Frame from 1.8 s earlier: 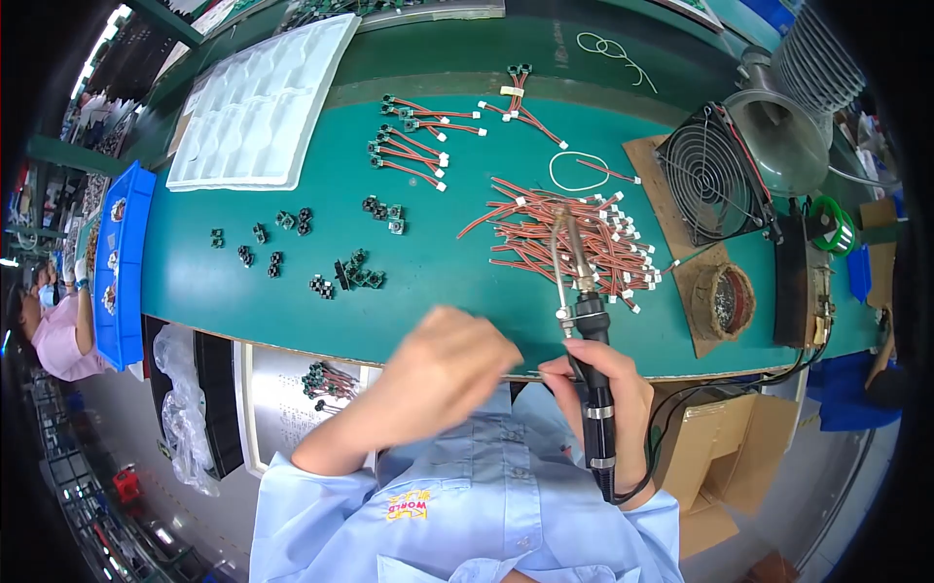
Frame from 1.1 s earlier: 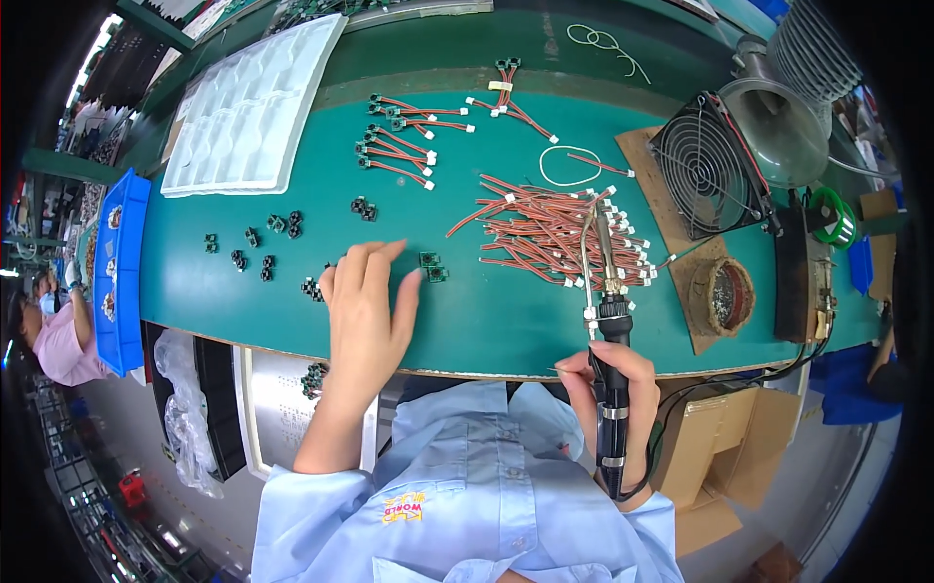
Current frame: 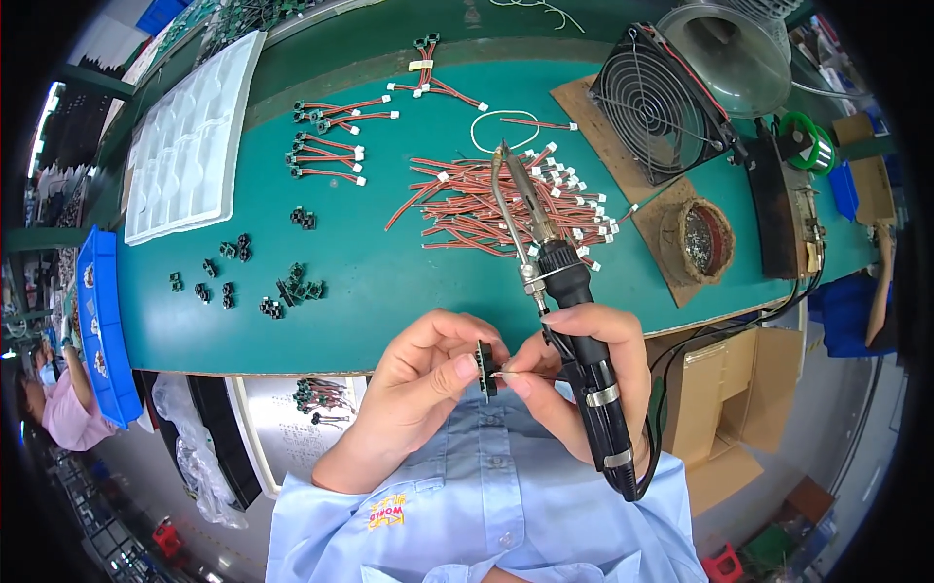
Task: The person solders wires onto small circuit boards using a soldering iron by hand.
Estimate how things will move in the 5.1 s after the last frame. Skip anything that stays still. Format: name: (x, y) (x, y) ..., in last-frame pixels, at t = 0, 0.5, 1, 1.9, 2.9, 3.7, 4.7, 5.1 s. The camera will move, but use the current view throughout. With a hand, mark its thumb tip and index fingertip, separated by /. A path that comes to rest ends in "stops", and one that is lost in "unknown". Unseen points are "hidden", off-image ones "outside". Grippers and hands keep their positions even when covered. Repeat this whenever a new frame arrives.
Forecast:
black soldering iron with solder feed tube: (571, 302) (566, 306) (566, 307) (563, 304) (560, 305) (559, 304) (560, 305) (603, 283)
small green circuit board: (486, 370) (497, 371) (500, 369) (507, 366) (514, 367) (517, 369) (524, 386) (497, 358)
red and black wire with white connector: (506, 375) (505, 377) (508, 375) (516, 372) (518, 374) (523, 374) (528, 383) (547, 347)
left hand: (473, 367)/(485, 336) (463, 368)/(473, 341) (464, 366)/(471, 341) (467, 367)/(473, 341) (473, 369)/(475, 344) (477, 372)/(482, 347) (477, 386)/(476, 358) (474, 366)/(465, 341)
right hand: (512, 383)/(552, 319) (509, 384)/(547, 323) (508, 385)/(545, 323) (511, 383)/(547, 317) (516, 384)/(544, 313) (522, 387)/(542, 313) (526, 395)/(546, 317) (540, 357)/(575, 275)

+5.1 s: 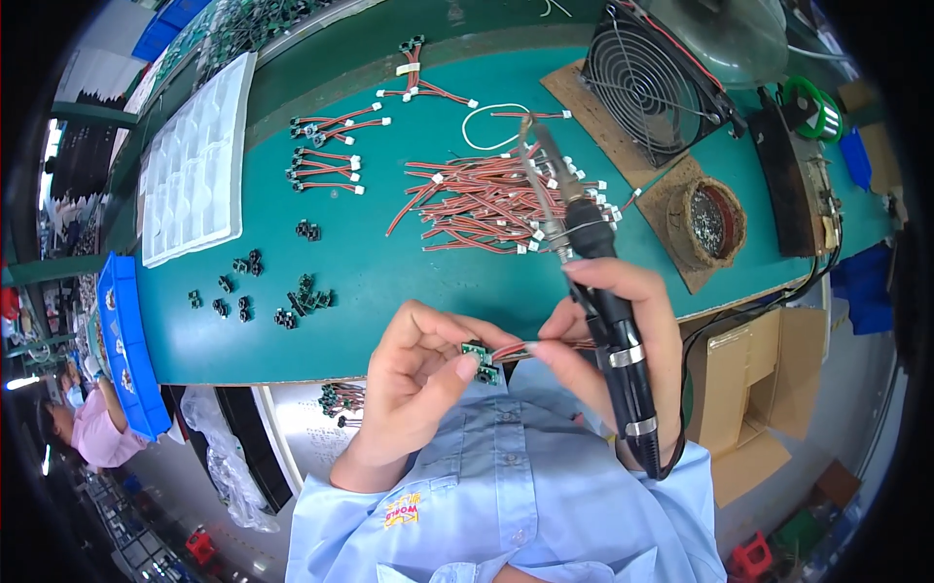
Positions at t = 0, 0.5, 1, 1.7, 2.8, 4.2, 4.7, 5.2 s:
black soldering iron with solder feed tube: (598, 277) (577, 383) (566, 392) (568, 390) (576, 395) (577, 411) stops
small green circuit board: (480, 363) (447, 302) (448, 303) (451, 305) (456, 306) (455, 318) stops
red and black wire with white connector: (543, 347) (489, 261) (489, 261) (488, 264) (483, 268) (509, 279) stops
left hand: (472, 367)/(460, 343) (445, 307)/(418, 293) (451, 310)/(424, 299) (457, 314)/(428, 301) (462, 316)/(432, 305) (461, 328)/(435, 311) stops
right hand: (537, 357)/(567, 271) (556, 431)/(585, 381) (548, 435)/(556, 400) (553, 434)/(561, 397) (557, 443)/(570, 400) (559, 454)/(570, 425) (561, 458)/(575, 424) (572, 461)/(585, 424)

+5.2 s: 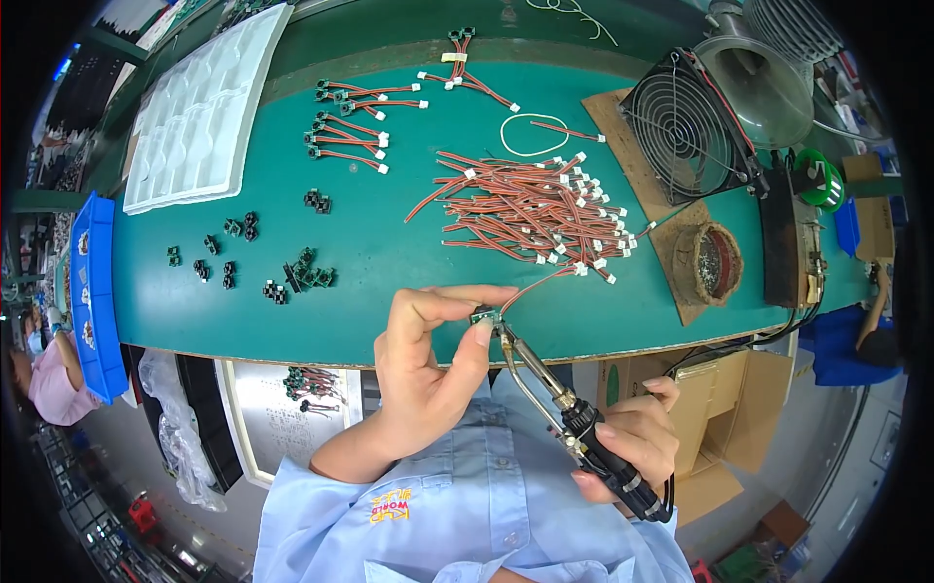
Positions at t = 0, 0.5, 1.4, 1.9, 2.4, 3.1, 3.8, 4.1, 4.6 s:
black soldering iron with solder feed tube: (584, 426) (713, 394) (666, 420) (631, 437) (645, 433) (584, 430) (691, 369) (702, 381) (597, 441)
small green circuit board: (486, 321) (494, 345) (488, 323) (493, 325) (494, 325) (492, 327) (491, 341) (493, 358) (494, 344)
red and black wire with white connector: (539, 283) (569, 335) (547, 291) (544, 286) (555, 296) (549, 295) (564, 327) (571, 352) (554, 313)
left hand: (486, 333)/(465, 311) (482, 342)/(470, 313) (492, 336)/(470, 313) (491, 338)/(473, 318) (489, 334)/(473, 308) (494, 339)/(473, 316) (483, 340)/(466, 317) (486, 350)/(472, 330) (489, 352)/(470, 327)
right hand: (570, 470)/(588, 435) (690, 403)/(724, 377) unknown

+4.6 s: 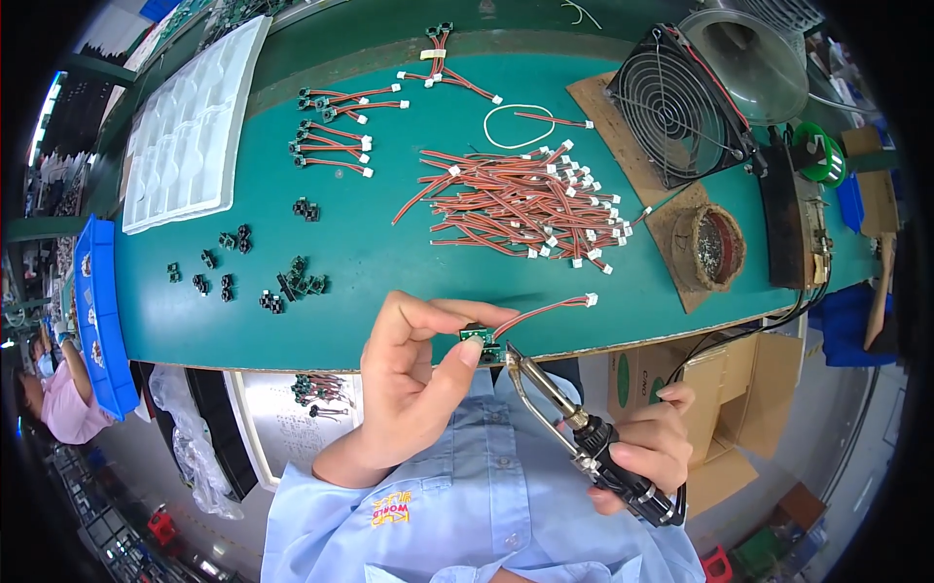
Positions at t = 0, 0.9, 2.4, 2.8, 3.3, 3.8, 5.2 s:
black soldering iron with solder feed tube: (597, 439) (591, 438) (562, 291) (524, 183) (548, 274) (586, 286) (584, 290)
small green circuit board: (483, 344) (486, 344) (493, 350) (459, 322) (489, 310) (466, 310) (480, 330)
red and black wire with white connector: (543, 309) (544, 308) (517, 343) (505, 319) (507, 315) (511, 310) (529, 308)
left hand: (477, 353)/(455, 329) (483, 353)/(461, 330) (483, 355)/(481, 341) (458, 333)/(451, 314) (483, 319)/(479, 300) (447, 310)/(442, 290) (479, 346)/(486, 305)
right hand: (578, 489)/(600, 451) (572, 482)/(587, 451) (528, 332)/(526, 306) (537, 219)/(514, 200) (528, 338)/(520, 314) (541, 342)/(558, 311) (535, 349)/(563, 312)

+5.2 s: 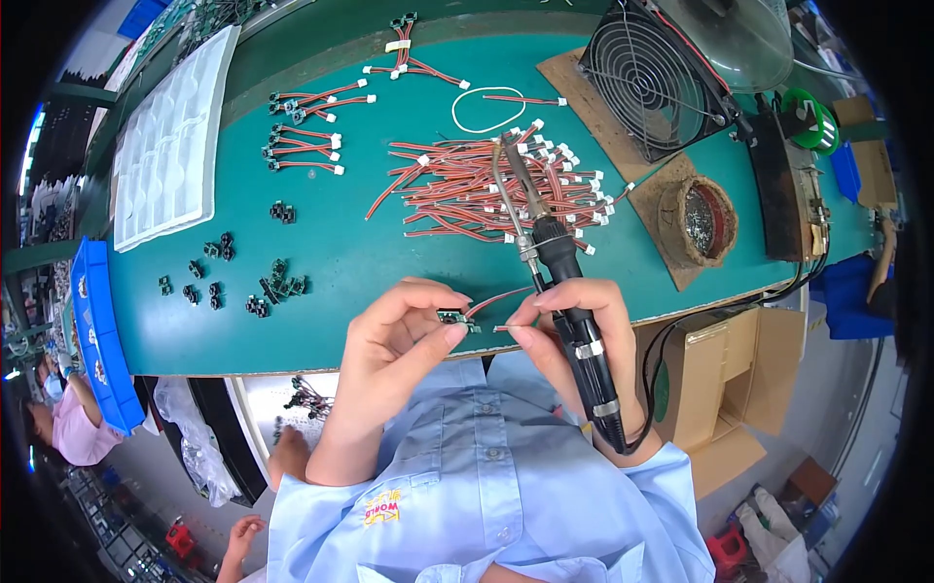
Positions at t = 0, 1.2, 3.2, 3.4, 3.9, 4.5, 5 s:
black soldering iron with solder feed tube: (562, 273) (563, 296) (555, 288) (555, 288) (561, 290) stops
small green circuit board: (458, 321) (473, 342) stops
red and black wire with white connector: (505, 294) (515, 327) (508, 336) (511, 338) stops
red and black wire with white connector: (506, 329) (492, 372) (499, 370) (504, 371) (509, 372) stops
left hand: (458, 337)/(462, 295) (454, 350)/(493, 294) (461, 360)/(482, 295) (462, 361)/(482, 297) unknown
right hand: (516, 337)/(540, 297) (509, 384)/(530, 334) (509, 381)/(537, 321) (511, 382)/(537, 320) (515, 380)/(545, 322) stops

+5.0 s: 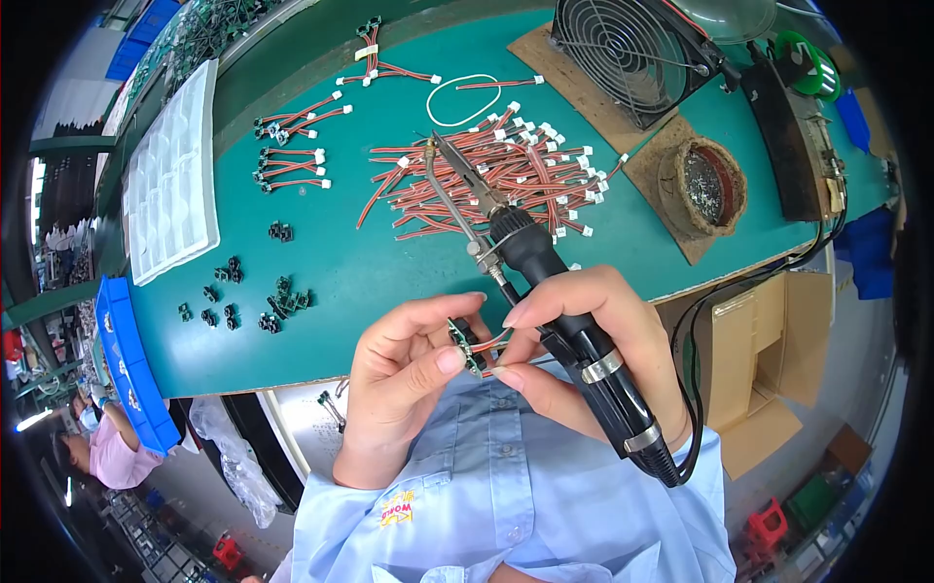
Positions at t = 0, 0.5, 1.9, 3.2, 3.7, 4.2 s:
black soldering iron with solder feed tube: (543, 280) (554, 263) (582, 390) hidden (581, 397) (718, 319)
small green circuit board: (467, 347) (456, 348) (420, 287) (421, 293) (424, 296) (425, 306)
red and black wire with white connector: (498, 338) (497, 304) (428, 245) (430, 249) (431, 249) (471, 267)
red and black wire with white connector: (496, 370) (530, 349) (488, 252) (488, 256) (491, 258) (523, 301)
left hand: (454, 362)/(464, 300) (456, 360)/(445, 329) (426, 300)/(399, 284) (435, 309)/(405, 293) (432, 310)/(405, 295) (423, 312)/(404, 296)
right hand: (507, 379)/(523, 319) (512, 368)/(530, 302) (561, 439)/(577, 405) unknown

